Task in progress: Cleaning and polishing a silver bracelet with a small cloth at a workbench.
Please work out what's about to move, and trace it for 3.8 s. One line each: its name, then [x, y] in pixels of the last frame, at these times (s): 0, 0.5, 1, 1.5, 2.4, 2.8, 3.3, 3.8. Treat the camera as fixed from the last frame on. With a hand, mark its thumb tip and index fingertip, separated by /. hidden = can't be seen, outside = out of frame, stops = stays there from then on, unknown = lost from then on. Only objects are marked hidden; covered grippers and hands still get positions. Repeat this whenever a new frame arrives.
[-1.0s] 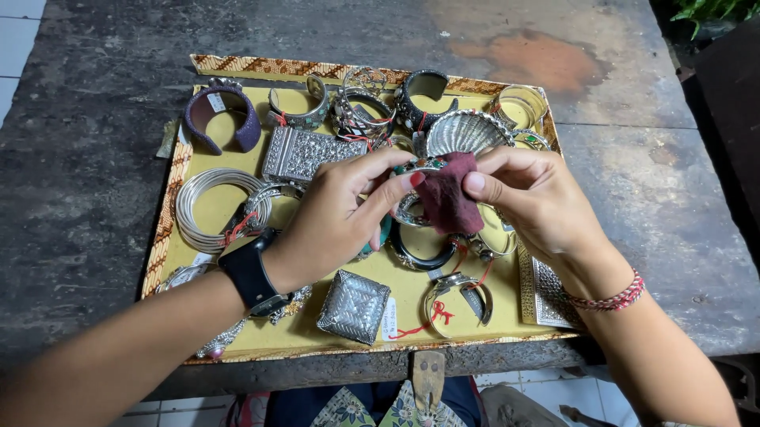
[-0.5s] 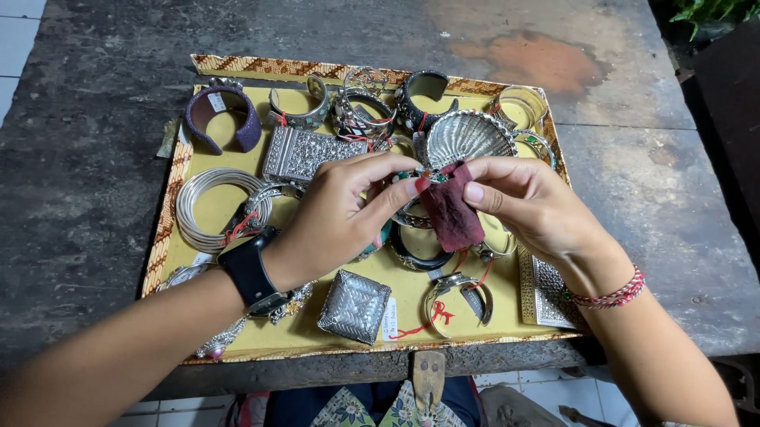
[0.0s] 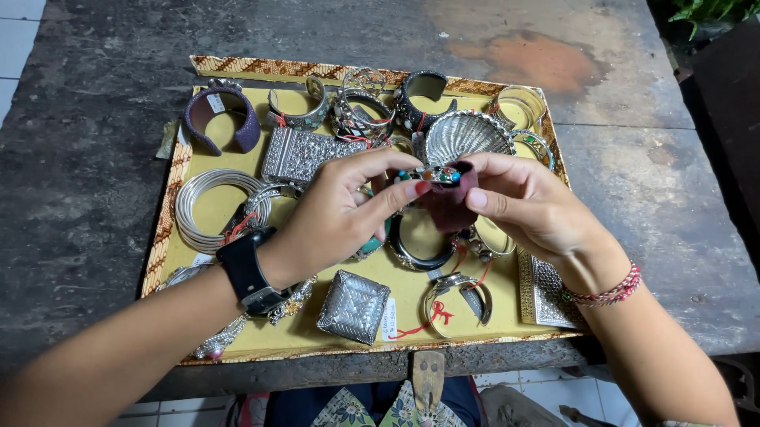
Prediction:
silver bracelet with turquoise and colored stones: [427, 177] [421, 201] [418, 207] [418, 210] [433, 215] [407, 225] [405, 217] [412, 217]
small maroon polishing cloth: [452, 202] [467, 223] [459, 221] [455, 227] [475, 234] [447, 235] [448, 234] [455, 236]
left hand: [417, 187]/[429, 175] [429, 210]/[443, 193] [425, 215]/[442, 201] [424, 220]/[431, 209] [436, 227]/[435, 238] [428, 242]/[428, 240] [419, 222]/[429, 219] [424, 228]/[424, 219]
right hand: [470, 201]/[450, 180] [478, 194]/[488, 231] [463, 202]/[472, 213] [454, 207]/[464, 219] [473, 205]/[459, 218] [444, 217]/[449, 236] [444, 220]/[447, 228] [450, 221]/[442, 230]

